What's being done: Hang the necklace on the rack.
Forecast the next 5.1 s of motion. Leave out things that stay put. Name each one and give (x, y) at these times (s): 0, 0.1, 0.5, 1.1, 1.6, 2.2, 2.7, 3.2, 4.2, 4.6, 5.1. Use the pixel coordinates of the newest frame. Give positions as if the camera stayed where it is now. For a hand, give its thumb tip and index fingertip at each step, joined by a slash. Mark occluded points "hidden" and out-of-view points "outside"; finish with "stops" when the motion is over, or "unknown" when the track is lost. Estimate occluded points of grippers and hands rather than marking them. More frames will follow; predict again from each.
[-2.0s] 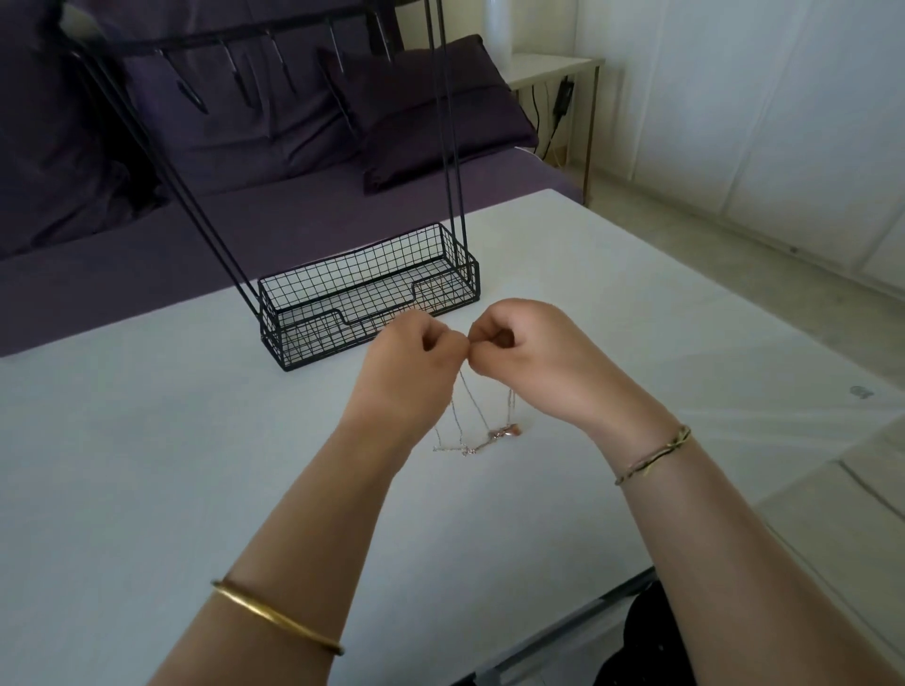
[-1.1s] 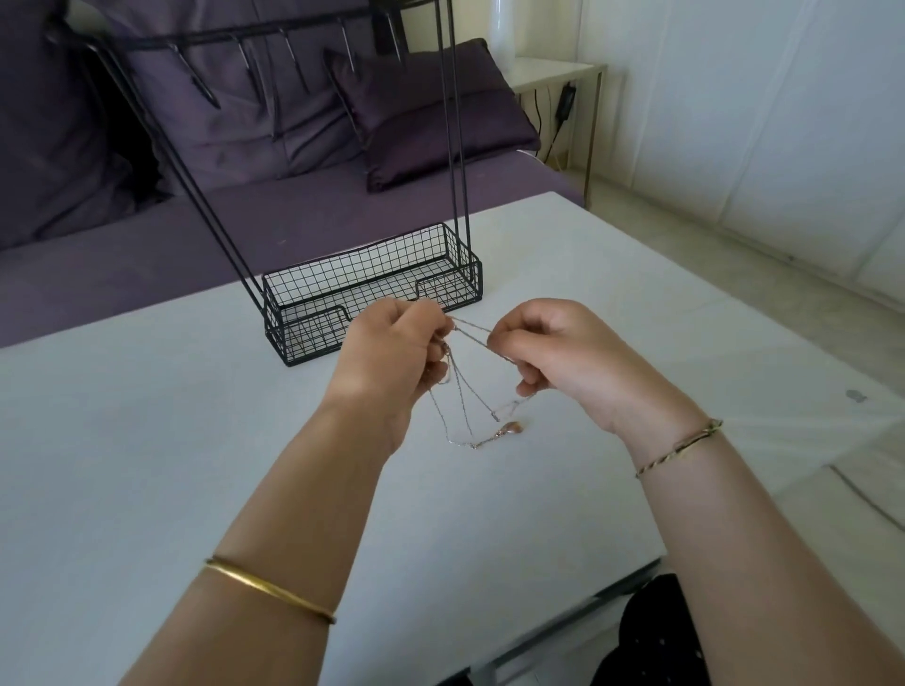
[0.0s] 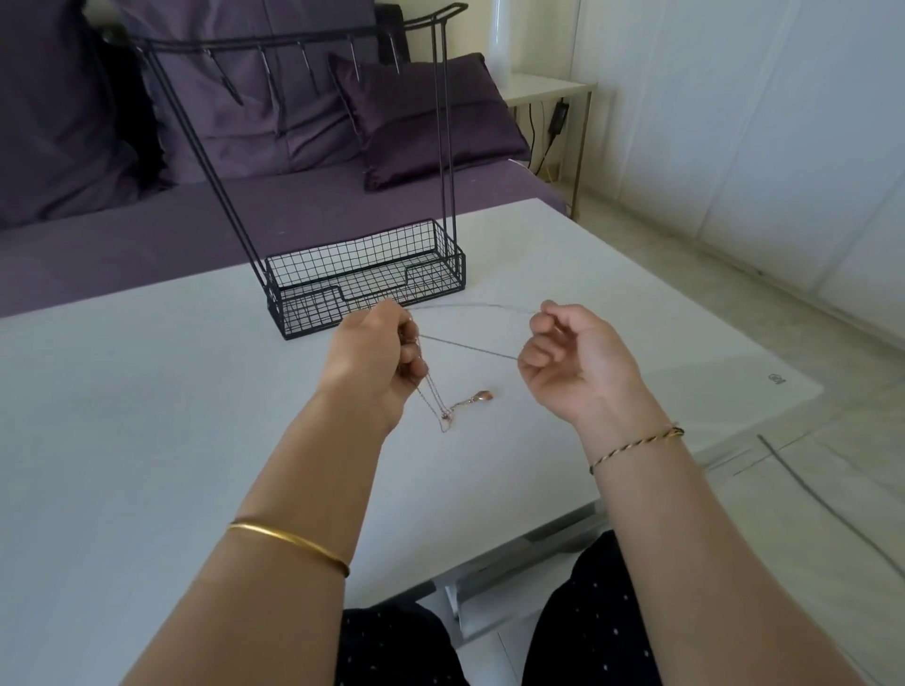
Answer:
thin rose-gold chain necklace: (441, 382) (436, 375) (444, 370) (444, 374) (442, 375) (460, 361) (453, 364) (451, 360) (473, 359) (484, 346) (447, 330)
left hand: (405, 326)/(409, 324) (408, 322)/(414, 317) (433, 304)/(429, 300) (441, 315)/(431, 315) (441, 308)/(429, 314) (432, 332)/(438, 328) (424, 334)/(440, 318) (411, 316)/(417, 313) (488, 291)/(477, 340) (362, 248)/(400, 311) (320, 258)/(375, 279)
right hand: (537, 313)/(543, 308) (538, 318)/(535, 303) (466, 328)/(448, 335) (434, 327)/(438, 334) (431, 325)/(434, 333) (493, 310)/(490, 311) (485, 320)/(485, 316) (483, 335)/(475, 328) (536, 312)/(528, 311) (566, 305)/(547, 318) (564, 312)/(551, 326)

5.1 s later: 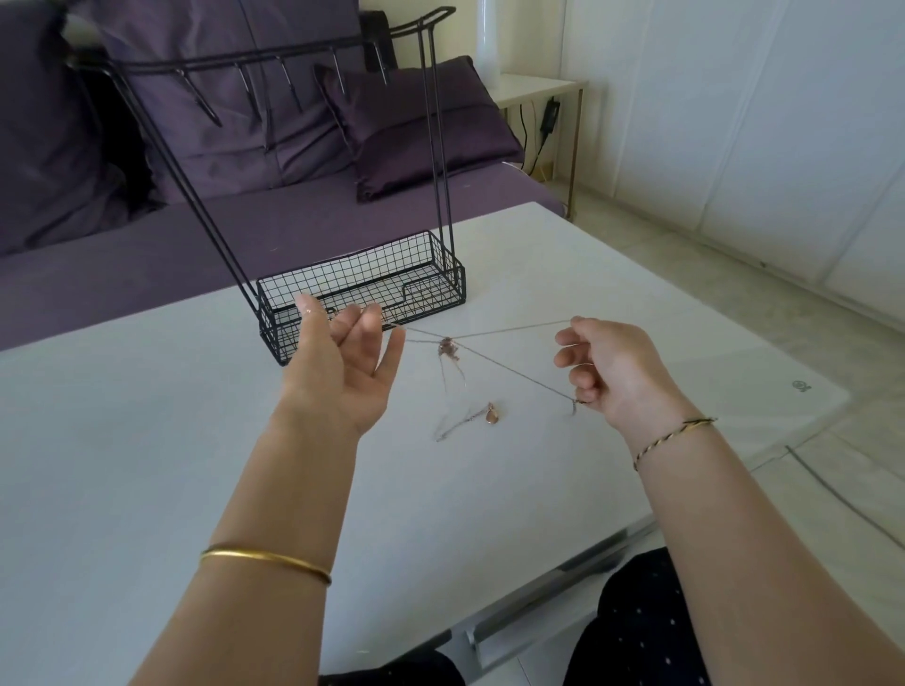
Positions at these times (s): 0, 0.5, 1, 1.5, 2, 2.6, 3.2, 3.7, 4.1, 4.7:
thin rose-gold chain necklace: (450, 354) (429, 391) (452, 377) (442, 392) (435, 378) (419, 342) (439, 365) (436, 356) (457, 366) (449, 355)
left hand: (311, 285)/(371, 304) (406, 275)/(426, 307) (384, 296)/(407, 317) (451, 366)/(428, 310) (412, 327)/(413, 326) (370, 319)/(371, 305) (420, 340)/(437, 308) (397, 363)/(424, 319) (463, 338)/(447, 336) (433, 331)/(445, 330)
right hand: (573, 327)/(560, 343) (537, 354)/(518, 350) (500, 322)/(511, 339) (508, 299)/(504, 310) (466, 358)/(456, 324) (491, 305)/(476, 335) (459, 362)/(454, 385) (460, 357)/(460, 363) (486, 326)/(477, 340) (485, 341)/(480, 347)

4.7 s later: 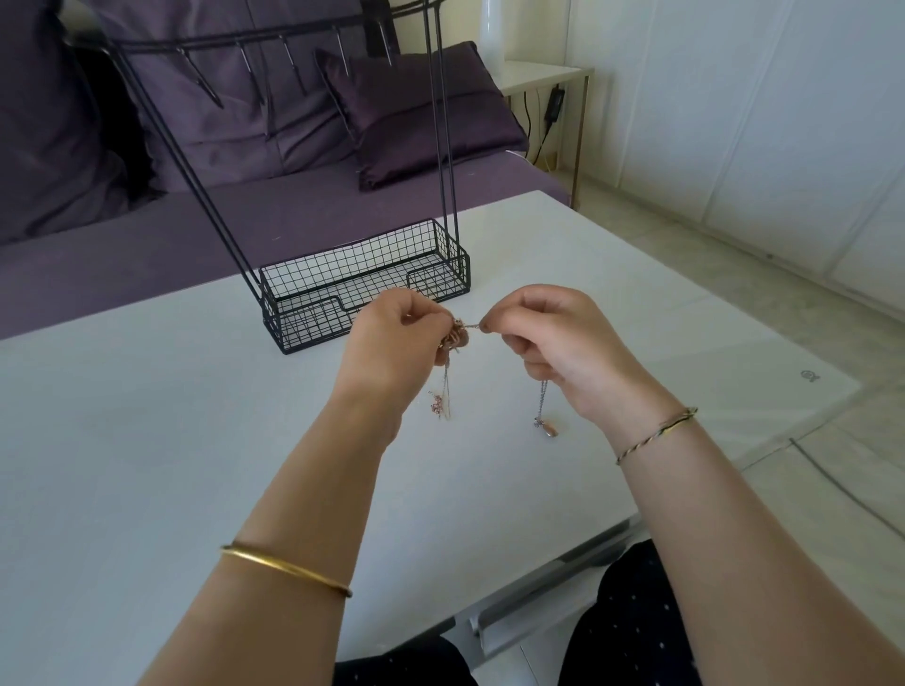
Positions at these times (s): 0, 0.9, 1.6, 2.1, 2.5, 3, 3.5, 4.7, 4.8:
thin rose-gold chain necklace: (455, 342) (438, 331) (456, 347) (456, 371) (481, 380) (475, 346) (472, 347) (480, 355) (481, 358)
left hand: (439, 318)/(452, 317) (411, 294)/(423, 296) (432, 302)/(441, 306) (430, 311)/(440, 314) (487, 365)/(494, 342) (465, 341)/(478, 328) (458, 323)/(467, 320) (462, 328)/(467, 328) (468, 330)/(475, 335)
right hand: (492, 328)/(487, 334) (478, 314)/(476, 357) (484, 321)/(483, 325) (477, 343)/(473, 345) (492, 324)/(467, 307) (533, 320)/(507, 309) (487, 327)/(476, 330) (487, 327)/(482, 321) (489, 327)/(483, 319)

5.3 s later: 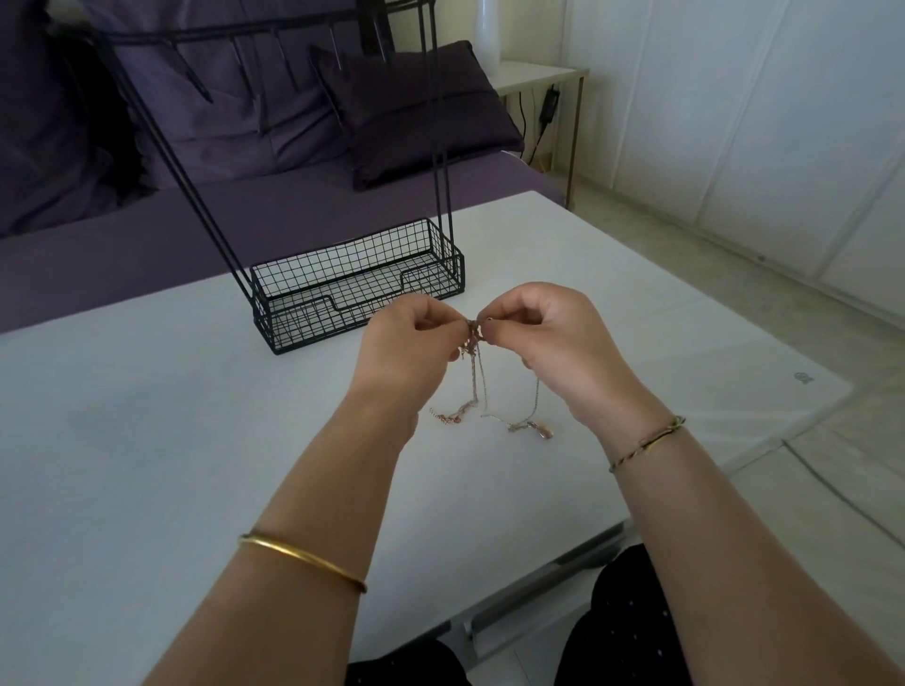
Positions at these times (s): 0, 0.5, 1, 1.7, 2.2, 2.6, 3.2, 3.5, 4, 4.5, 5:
thin rose-gold chain necklace: (474, 359) (467, 361) (472, 356) (458, 372) (464, 366) (488, 373) (474, 361) (473, 361) (474, 364) (469, 358) (490, 370)
left hand: (461, 324)/(467, 324) (453, 332)/(454, 326) (419, 319)/(434, 314) (425, 294)/(441, 301) (409, 291)/(419, 292) (461, 334)/(466, 323) (467, 335)/(478, 343) (449, 328)/(468, 330) (470, 336)/(471, 331) (460, 316)/(472, 310) (451, 307)/(468, 307)
right hand: (482, 326)/(476, 322) (469, 329)/(467, 327) (488, 340)/(484, 343) (464, 349)/(447, 350) (463, 344)/(457, 331) (493, 321)/(476, 308) (485, 339)/(471, 331) (480, 327)/(476, 334) (484, 329)/(479, 336) (479, 320)/(474, 325) (503, 337)/(482, 337)

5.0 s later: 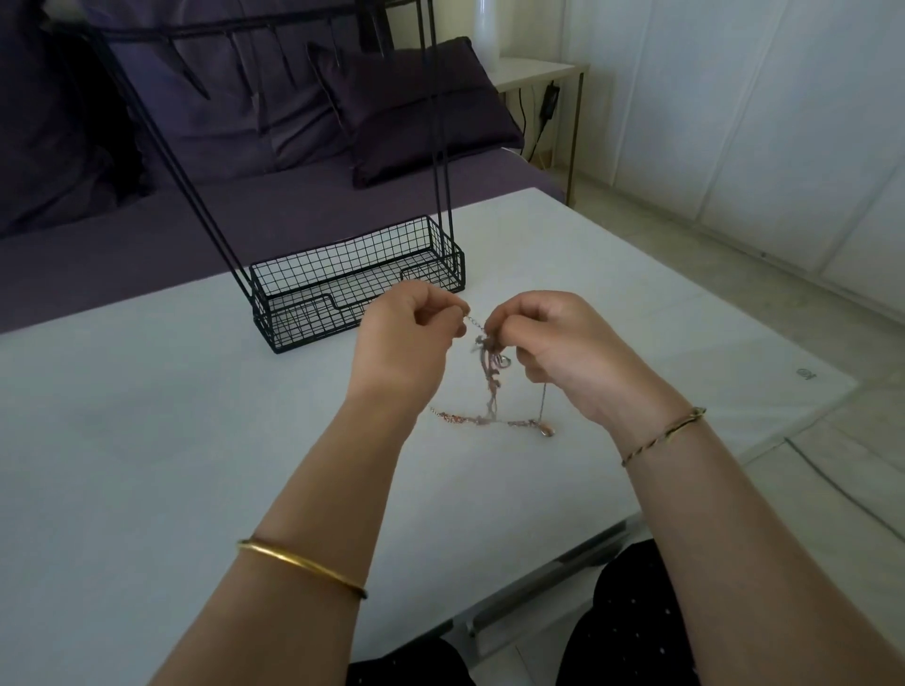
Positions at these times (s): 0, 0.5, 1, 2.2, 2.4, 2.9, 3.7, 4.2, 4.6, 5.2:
thin rose-gold chain necklace: (491, 368) (489, 365) (492, 366) (457, 361) (458, 361) (471, 357) (471, 359) (470, 359) (473, 360) (477, 361)
left hand: (451, 305)/(468, 305) (410, 296)/(432, 292) (454, 330)/(443, 303) (440, 315)/(465, 309) (448, 320)/(468, 321) (440, 310)/(448, 314) (460, 318)/(464, 299) (445, 315)/(462, 297) (473, 312)/(477, 314) (456, 315)/(461, 317)
right hand: (504, 335)/(483, 335) (481, 342)/(471, 336) (496, 319)/(473, 322) (484, 319)/(480, 317) (487, 306)/(485, 313) (488, 320)/(477, 324) (481, 314)/(472, 312) (485, 315)/(476, 323) (487, 306)/(480, 321) (480, 311)/(472, 309)

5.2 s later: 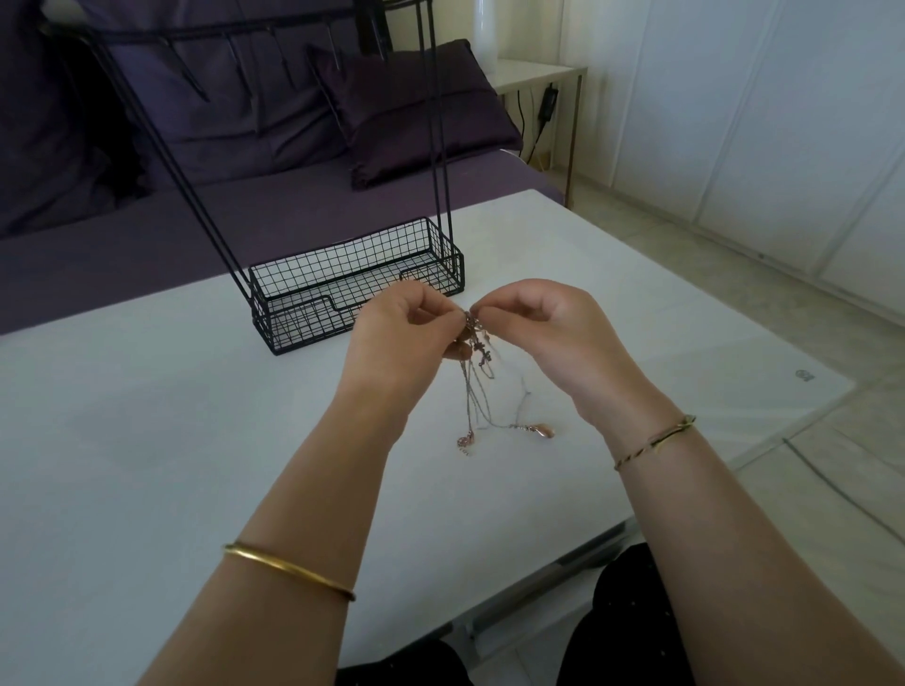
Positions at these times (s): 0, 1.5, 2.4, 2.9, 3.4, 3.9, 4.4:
thin rose-gold chain necklace: (477, 362) (473, 360) (447, 362) (448, 362) (465, 363) (476, 375) (480, 360)
left hand: (456, 316)/(460, 318) (439, 313)/(454, 318) (403, 307)/(416, 303) (413, 332)/(438, 317) (437, 315)/(453, 314) (454, 316)/(467, 321) (454, 320)/(478, 311)
right hand: (480, 312)/(472, 310) (517, 292)/(527, 296) (509, 306)/(510, 328) (530, 285)/(539, 312) (533, 265)/(541, 299) (454, 344)/(461, 329) (487, 317)/(482, 324)

